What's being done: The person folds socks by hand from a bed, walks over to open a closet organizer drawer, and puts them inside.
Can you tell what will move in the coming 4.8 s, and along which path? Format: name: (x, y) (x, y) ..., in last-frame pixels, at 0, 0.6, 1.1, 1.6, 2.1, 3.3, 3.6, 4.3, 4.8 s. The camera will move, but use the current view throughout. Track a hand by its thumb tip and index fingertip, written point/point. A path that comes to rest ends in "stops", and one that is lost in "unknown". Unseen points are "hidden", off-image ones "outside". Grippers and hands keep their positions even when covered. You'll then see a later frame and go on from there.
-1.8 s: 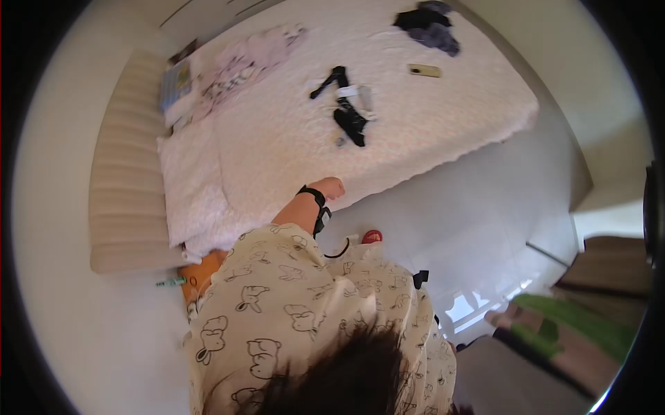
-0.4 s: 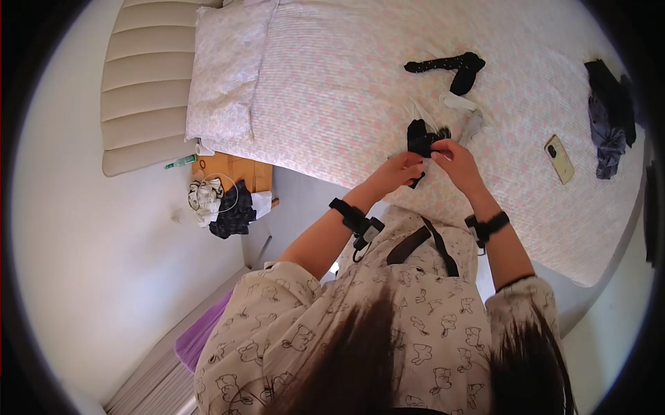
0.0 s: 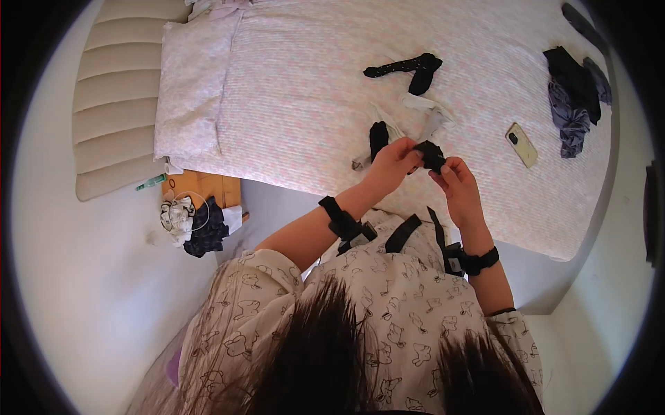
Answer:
black dotted sock: (430, 156) (465, 180) (471, 152) (465, 160) (486, 147) (481, 150) (478, 166) (448, 141) (457, 157)
black dotted sock: (395, 67) (395, 67) (395, 67) (395, 67) (395, 67) (395, 67) (395, 67) (434, 101) (447, 126)
left hand: (425, 158)/(423, 160) (472, 181)/(473, 180) (461, 144)/(462, 136) (449, 148)/(442, 135) (485, 166)/(478, 150) (427, 137)/(427, 148) (401, 91)/(398, 83) (448, 114)/(442, 113) (440, 159)/(436, 142)
right hand: (442, 168)/(441, 168) (472, 182)/(476, 181) (489, 171)/(490, 162) (481, 179)/(483, 151) (499, 153)/(508, 131) (537, 140)/(529, 138) (482, 155)/(478, 153) (457, 145)/(458, 148) (479, 152)/(467, 152)

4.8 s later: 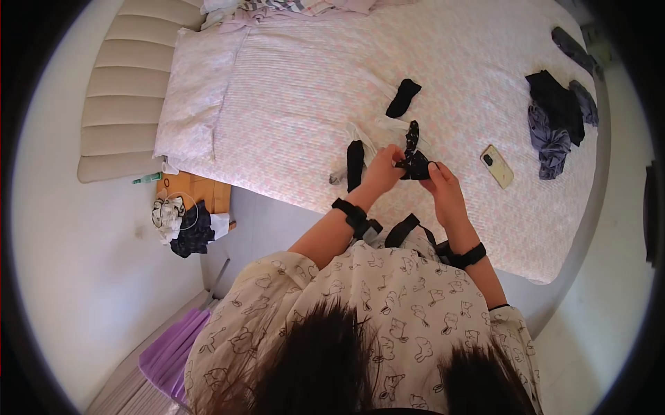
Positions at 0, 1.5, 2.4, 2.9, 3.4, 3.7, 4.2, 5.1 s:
black dotted sock: (418, 170) hidden (419, 162) (419, 162) (410, 181) (405, 175) (425, 187) (439, 173)
black dotted sock: (412, 143) (417, 179) (441, 219) (408, 183) (422, 175) (412, 182) (432, 192) (439, 175)
left hand: (402, 173)/(400, 157) (409, 173)/(401, 165) (438, 206)/(442, 216) (388, 171)/(401, 185) (360, 187)/(358, 191) (378, 169)/(384, 174) (389, 162)/(403, 166) (429, 177)/(433, 165)
right hand: (434, 163)/(424, 164) (428, 186)/(424, 158) (446, 210)/(436, 186) (418, 170)/(413, 173) (429, 177)/(433, 175) (420, 174)/(417, 176) (456, 210)/(461, 202) (444, 188)/(449, 175)

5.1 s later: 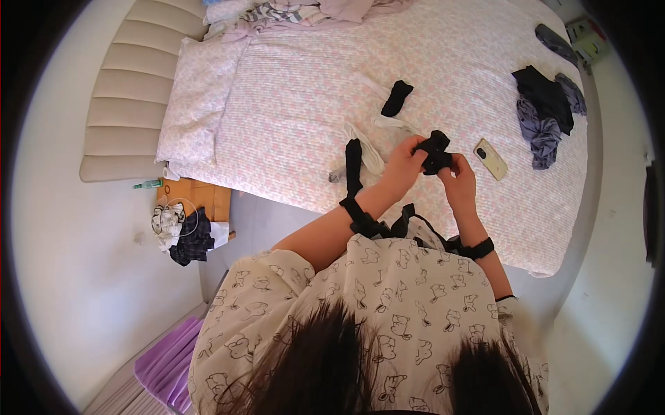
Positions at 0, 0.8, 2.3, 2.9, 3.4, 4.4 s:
black dotted sock: (434, 154) (435, 185) (400, 195) stops
black dotted sock: (434, 156) (435, 186) (400, 195) stops
plain black sock: (353, 166) (353, 166) (366, 137) (420, 193) (420, 200) (415, 165)
plain black sock: (397, 99) (397, 99) (374, 132) (418, 182) (438, 175) (422, 159)
left hand: (426, 156)/(429, 145) (420, 160)/(434, 171) (366, 154)/(366, 141) (414, 197)/(425, 169) (407, 180)/(405, 153) (416, 180)/(410, 135)
right hand: (440, 168)/(445, 156) (448, 169)/(442, 166) (379, 155)/(378, 154) (421, 199)/(416, 203) (460, 171)/(444, 171) (416, 182)/(420, 168)

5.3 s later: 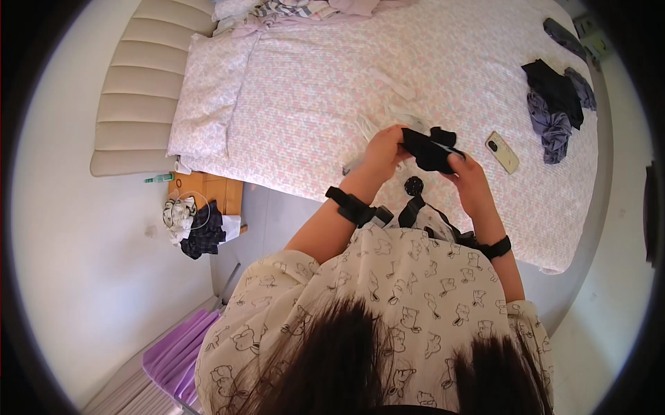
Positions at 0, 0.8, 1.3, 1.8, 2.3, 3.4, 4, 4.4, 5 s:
plain black sock: (428, 151) (447, 169) (443, 155) (429, 153) (426, 155) (433, 142) (414, 124) (363, 141) (425, 183)
plain black sock: (443, 139) (426, 126) (447, 174) (427, 187) (425, 195) (501, 164) (479, 170) (482, 164) (467, 166)
left hand: (407, 136)/(413, 136) (441, 162)/(444, 155) (439, 175)/(434, 162) (423, 148)/(424, 143) (416, 143)/(419, 136) (368, 119)/(370, 129) (333, 100)/(353, 99) (347, 95)/(346, 94) (450, 158)/(452, 151)
right hand: (455, 156)/(445, 152) (440, 159)/(446, 164) (449, 158)/(453, 156) (438, 166)/(438, 162) (431, 164)/(425, 169) (521, 139)/(509, 137) (496, 142)/(487, 149) (511, 135)/(497, 136) (482, 138)/(481, 139)

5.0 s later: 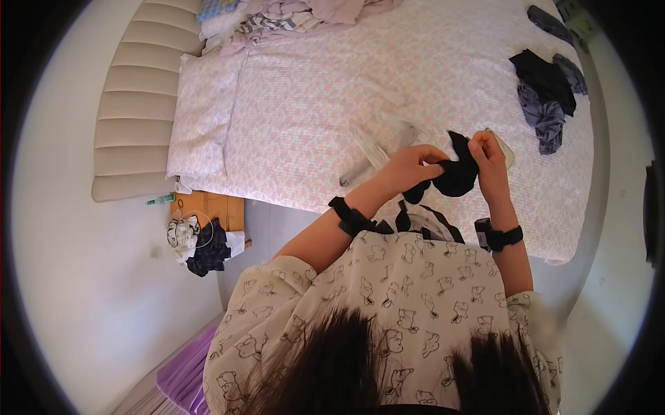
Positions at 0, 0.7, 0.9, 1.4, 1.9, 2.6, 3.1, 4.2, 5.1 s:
plain black sock: (417, 192) (423, 191) (417, 188) (415, 179) (359, 146) (413, 184) (400, 178) (425, 159) (404, 159)
plain black sock: (457, 171) (437, 165) (447, 154) (443, 155) (427, 150) (442, 159) (452, 142) (437, 155) (411, 156)
left hand: (440, 165)/(442, 157) (428, 140)/(439, 153) (441, 155)/(440, 161) (426, 143)/(432, 143) (417, 149)/(414, 139) (432, 158)/(440, 152) (408, 139)/(418, 148) (423, 135)/(428, 140) (434, 161)/(441, 135)
right hand: (471, 141)/(470, 142) (453, 162)/(450, 162) (463, 154)/(457, 154) (456, 158)/(453, 152) (436, 163)/(438, 158) (461, 150)/(446, 145) (500, 128)/(487, 128) (451, 149)/(441, 150) (434, 159)/(424, 157)

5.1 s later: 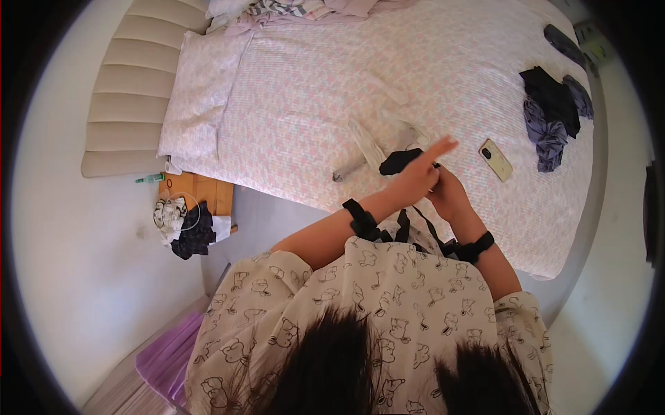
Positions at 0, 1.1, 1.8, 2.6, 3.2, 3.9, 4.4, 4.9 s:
plain black sock: (403, 162) (423, 188) (431, 203) (438, 217) stops
plain black sock: (410, 160) (423, 188) (431, 203) (438, 217) stops
gray sock: (348, 168) (348, 168) (353, 163) (400, 127) (456, 164) (434, 166) (440, 196) (420, 180)
gray sock: (403, 138) (403, 138) (398, 134) (412, 111) (475, 151) (453, 142) (493, 162) (431, 174)
left hand: (436, 169)/(446, 143) (410, 187)/(421, 182) (340, 175)/(342, 169) (396, 151)/(396, 141) (424, 146)/(430, 139) (426, 162)/(432, 144) (436, 194)/(442, 180) (417, 193)/(432, 167)
right hand: (435, 166)/(424, 163) (435, 181)/(426, 179) (401, 161)/(399, 160) (421, 155)/(423, 138) (491, 167)/(481, 157) (465, 177)/(458, 159) (487, 171)/(490, 154) (437, 191)/(440, 173)

